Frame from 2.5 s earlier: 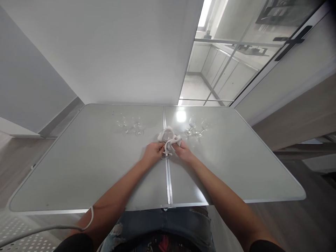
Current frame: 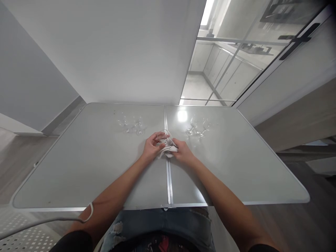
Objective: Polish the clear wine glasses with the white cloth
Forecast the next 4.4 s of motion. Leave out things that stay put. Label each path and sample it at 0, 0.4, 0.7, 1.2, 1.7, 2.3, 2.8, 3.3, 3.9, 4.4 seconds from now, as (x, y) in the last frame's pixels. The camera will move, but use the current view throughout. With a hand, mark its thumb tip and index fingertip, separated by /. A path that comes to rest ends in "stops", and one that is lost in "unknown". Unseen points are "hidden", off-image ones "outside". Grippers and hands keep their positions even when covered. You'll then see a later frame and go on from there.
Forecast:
white cloth: (169, 150) (170, 152) (169, 149) (168, 152) (170, 153) (171, 152) (173, 154) (174, 157) (168, 153) (174, 137)
clear wine glass: (164, 141) (165, 140) (163, 141) (164, 139) (164, 140) (164, 140) (164, 141) (165, 144) (161, 141) (157, 137)
left hand: (165, 144)/(165, 134) (162, 143)/(165, 135) (165, 143)/(162, 135) (163, 143)/(163, 135) (162, 144)/(165, 135) (162, 145)/(164, 135) (161, 146)/(166, 136) (162, 150)/(167, 139) (166, 148)/(166, 138) (162, 143)/(157, 130)
right hand: (170, 150)/(170, 148) (170, 150)/(169, 149) (170, 150)/(170, 147) (168, 150)/(169, 149) (170, 151)/(169, 150) (170, 152)/(170, 149) (172, 153)/(171, 152) (173, 157)/(171, 155) (168, 152)/(168, 152) (178, 136)/(176, 133)

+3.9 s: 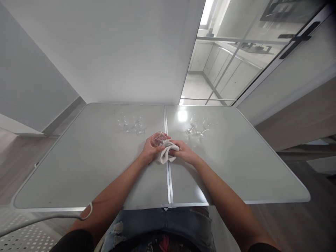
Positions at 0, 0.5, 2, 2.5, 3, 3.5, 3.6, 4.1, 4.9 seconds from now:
white cloth: (168, 153) (174, 136) (170, 141) (170, 140) (169, 142) (170, 143) (171, 140) (175, 144) (175, 163)
clear wine glass: (161, 141) (157, 137) (151, 141) (150, 142) (152, 143) (151, 139) (151, 140) (151, 139) (165, 147)
left hand: (165, 148)/(166, 137) (161, 142)/(156, 130) (162, 140)/(160, 140) (163, 141)/(160, 141) (165, 143)/(162, 142) (162, 139)/(159, 139) (163, 140)/(160, 140) (162, 138)/(159, 138) (170, 149)/(171, 147)
right hand: (167, 152)/(168, 152) (178, 136)/(176, 133) (171, 143)/(168, 141) (173, 146)/(170, 141) (174, 147)/(169, 141) (174, 147)/(170, 142) (174, 146)/(170, 141) (179, 143)/(175, 142) (168, 149)/(168, 148)

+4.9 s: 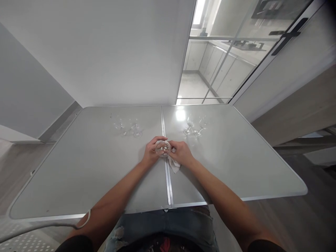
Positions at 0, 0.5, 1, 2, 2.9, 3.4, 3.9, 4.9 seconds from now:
white cloth: (174, 163) (190, 150) (212, 143) (209, 143) (203, 148) (202, 148) (203, 156) (148, 135)
clear wine glass: (163, 148) (207, 139) (219, 122) (215, 124) (212, 126) stops
left hand: (168, 150)/(169, 148) (167, 147)/(167, 140) (165, 145)/(167, 147) (166, 145)/(168, 150) (166, 145)/(168, 151) (166, 145)/(169, 151) (162, 142)/(165, 149) unknown
right hand: (166, 150)/(166, 149) (189, 139)/(188, 140) (212, 131)/(212, 134) (209, 132)/(211, 133) (198, 133)/(200, 138) (197, 133)/(199, 137) (191, 142)/(199, 147) (137, 127)/(141, 119)

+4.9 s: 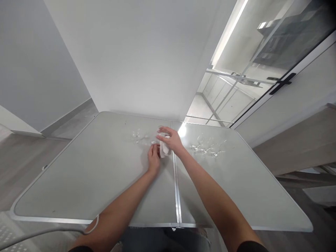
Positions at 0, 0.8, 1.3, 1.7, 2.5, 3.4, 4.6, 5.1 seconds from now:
white cloth: (164, 146) (183, 150) (185, 145) (187, 149) (187, 146) (181, 149) (179, 150) (181, 148)
clear wine glass: (156, 139) (166, 147) (166, 148) (167, 148) (170, 147) (172, 151) (173, 151) (175, 149)
right hand: (157, 138)/(159, 130) (188, 148)/(186, 145) (192, 143)/(189, 139) (195, 143)/(188, 142) (186, 147)/(188, 143) (183, 151)/(182, 138) (183, 149)/(180, 138) (186, 145)/(181, 141)

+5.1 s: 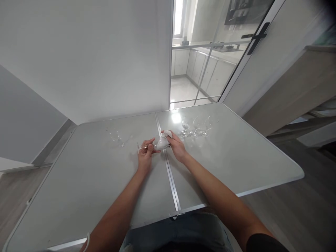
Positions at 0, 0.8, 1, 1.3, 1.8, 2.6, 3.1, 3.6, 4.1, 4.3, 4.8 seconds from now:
white cloth: (164, 140) (162, 142) (160, 144) (164, 141) (164, 142) (164, 140) (164, 140) (171, 134) (170, 139) (170, 139) (171, 141)
clear wine glass: (158, 143) (157, 144) (155, 146) (158, 144) (159, 145) (159, 145) (159, 144) (167, 139) (167, 143) (168, 143) (170, 144)
left hand: (151, 145)/(154, 140) (150, 145)/(153, 140) (151, 145)/(153, 141) (152, 146)/(154, 141) (152, 145)/(154, 141) (157, 149)/(159, 146) (155, 148)/(156, 146) (151, 149)/(161, 144) (166, 152)/(167, 155) stops
right hand: (167, 136)/(162, 133) (169, 136)/(165, 128) (165, 142)/(159, 133) (168, 138)/(163, 130) (169, 137)/(162, 133) (170, 134)/(163, 132) (169, 139)/(163, 132) (177, 131)/(173, 126) (176, 134)/(170, 131) (175, 134)/(169, 132) (175, 135)/(169, 137)

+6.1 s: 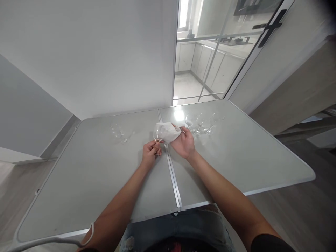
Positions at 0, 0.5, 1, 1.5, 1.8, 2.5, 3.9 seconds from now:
white cloth: (169, 132) (174, 136) (169, 138) (166, 139) (168, 147) (172, 140) hidden
clear wine glass: (161, 134) (162, 134) (166, 138) (165, 137) (167, 144) (165, 135) (165, 140)
left hand: (160, 143)/(164, 144) (161, 144)/(165, 145) (164, 146)/(166, 150) (163, 148)/(163, 151) (162, 154)/(164, 155) (165, 148)/(165, 152) (164, 149)/(163, 152)
right hand: (182, 126)/(170, 129) (182, 129)/(173, 129) (173, 133)/(168, 138) (163, 142)/(161, 132) (166, 141)/(165, 140) (167, 135)/(166, 131) unknown

